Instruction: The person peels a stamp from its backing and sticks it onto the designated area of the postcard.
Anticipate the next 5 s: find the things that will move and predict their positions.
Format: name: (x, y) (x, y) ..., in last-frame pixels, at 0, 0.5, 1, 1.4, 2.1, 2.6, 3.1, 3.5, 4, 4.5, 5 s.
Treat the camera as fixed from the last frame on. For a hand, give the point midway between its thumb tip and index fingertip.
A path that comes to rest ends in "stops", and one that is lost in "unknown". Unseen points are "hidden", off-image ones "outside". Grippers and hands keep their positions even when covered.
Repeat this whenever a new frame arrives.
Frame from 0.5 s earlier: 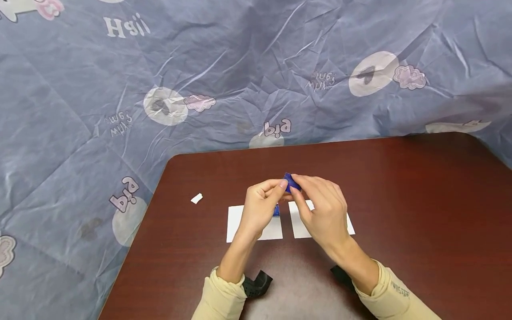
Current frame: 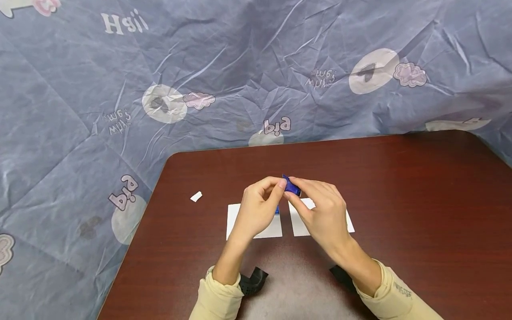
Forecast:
left hand: (292, 185) (292, 186) (294, 185) (296, 187) stops
right hand: (292, 186) (291, 189) (296, 185) (297, 186) (299, 186) stops

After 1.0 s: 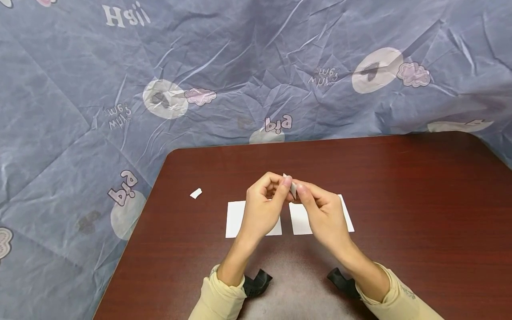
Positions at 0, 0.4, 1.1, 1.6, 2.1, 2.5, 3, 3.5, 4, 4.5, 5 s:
right hand: (298, 184) (299, 185) (301, 184) (302, 185) (303, 183) (304, 183) (305, 183) (303, 183) (304, 182) (306, 183) (308, 181)

